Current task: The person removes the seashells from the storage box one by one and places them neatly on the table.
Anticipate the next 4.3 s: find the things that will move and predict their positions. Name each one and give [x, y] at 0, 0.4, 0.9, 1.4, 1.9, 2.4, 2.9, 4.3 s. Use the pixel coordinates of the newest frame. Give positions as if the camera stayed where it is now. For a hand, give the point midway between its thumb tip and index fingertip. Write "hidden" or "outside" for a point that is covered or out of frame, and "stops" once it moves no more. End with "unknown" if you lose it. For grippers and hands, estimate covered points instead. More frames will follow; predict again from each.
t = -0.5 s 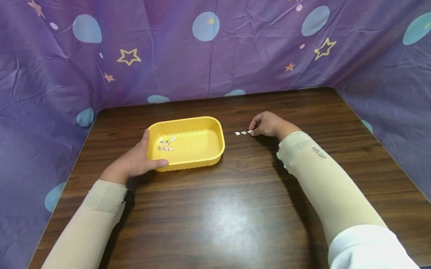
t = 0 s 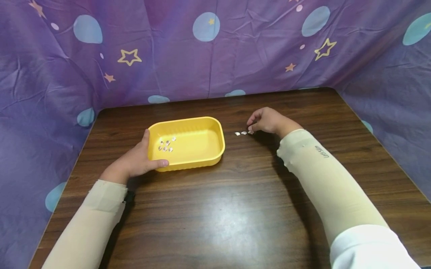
small white seashell: [170, 149] [170, 149] [170, 149] [170, 149] [170, 149] [170, 149] [170, 149] [180, 151]
right hand: [253, 128] [233, 118] [208, 122] [190, 129] [179, 136] [179, 144] [179, 150] [186, 154]

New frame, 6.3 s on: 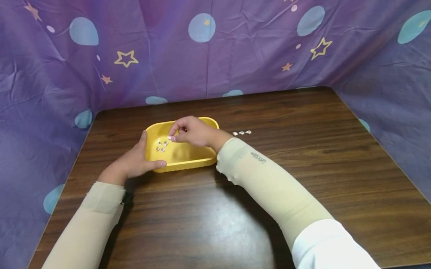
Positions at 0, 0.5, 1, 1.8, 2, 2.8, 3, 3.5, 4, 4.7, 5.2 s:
small white seashell: [170, 138] [192, 122] [223, 122] [235, 134] [236, 137] stops
right hand: [179, 138] [201, 124] [230, 124] [243, 135] [243, 138] [245, 140] [245, 140] [244, 139] [238, 131] [205, 125] [188, 131]

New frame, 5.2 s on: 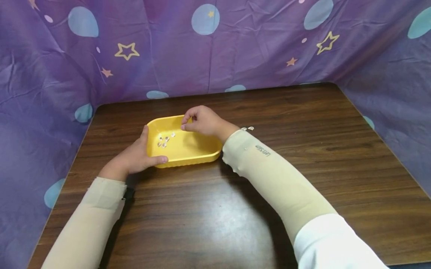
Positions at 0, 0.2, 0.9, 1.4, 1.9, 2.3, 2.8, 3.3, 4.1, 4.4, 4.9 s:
small white seashell: [173, 134] [173, 134] [173, 134] [173, 134] [173, 136] [180, 142] [181, 144] [180, 144] [178, 144] [178, 141] [174, 136]
right hand: [190, 127] [185, 129] [181, 136] [182, 139] [182, 140] [188, 143] [188, 144] [188, 145] [187, 144] [186, 143] [183, 136]

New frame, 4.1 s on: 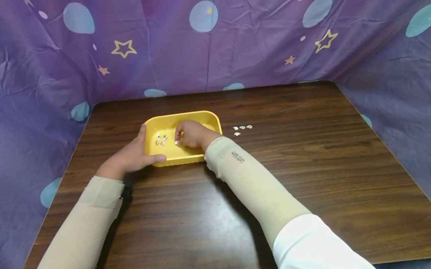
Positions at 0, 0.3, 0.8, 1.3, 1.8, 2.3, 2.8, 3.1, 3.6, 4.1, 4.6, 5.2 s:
small white seashell: [176, 143] [176, 140] [172, 134] [176, 124] [197, 114] [223, 114] [241, 121] [245, 126] [244, 131] stops
right hand: [185, 143] [184, 142] [181, 135] [184, 125] [204, 116] [229, 117] [247, 122] [251, 127] [250, 132] [251, 133] [251, 132] [221, 116]

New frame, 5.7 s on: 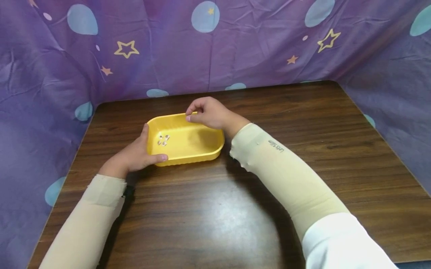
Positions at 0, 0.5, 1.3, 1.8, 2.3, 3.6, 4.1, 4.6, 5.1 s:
small white seashell: [168, 137] [168, 137] hidden hidden [167, 138] [175, 145] [176, 146] [176, 146] [169, 139]
right hand: [194, 119] [177, 126] [174, 136] [175, 140] [175, 141] [184, 146] [184, 146] [184, 146] [178, 140]

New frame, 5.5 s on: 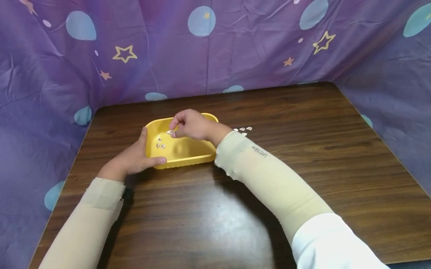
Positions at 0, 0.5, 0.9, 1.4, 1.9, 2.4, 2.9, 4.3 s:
small white seashell: [170, 132] [193, 120] [222, 115] [245, 122] [252, 130] stops
right hand: [179, 133] [201, 122] [229, 118] [251, 124] [258, 131] [258, 135] [257, 131] [174, 136]

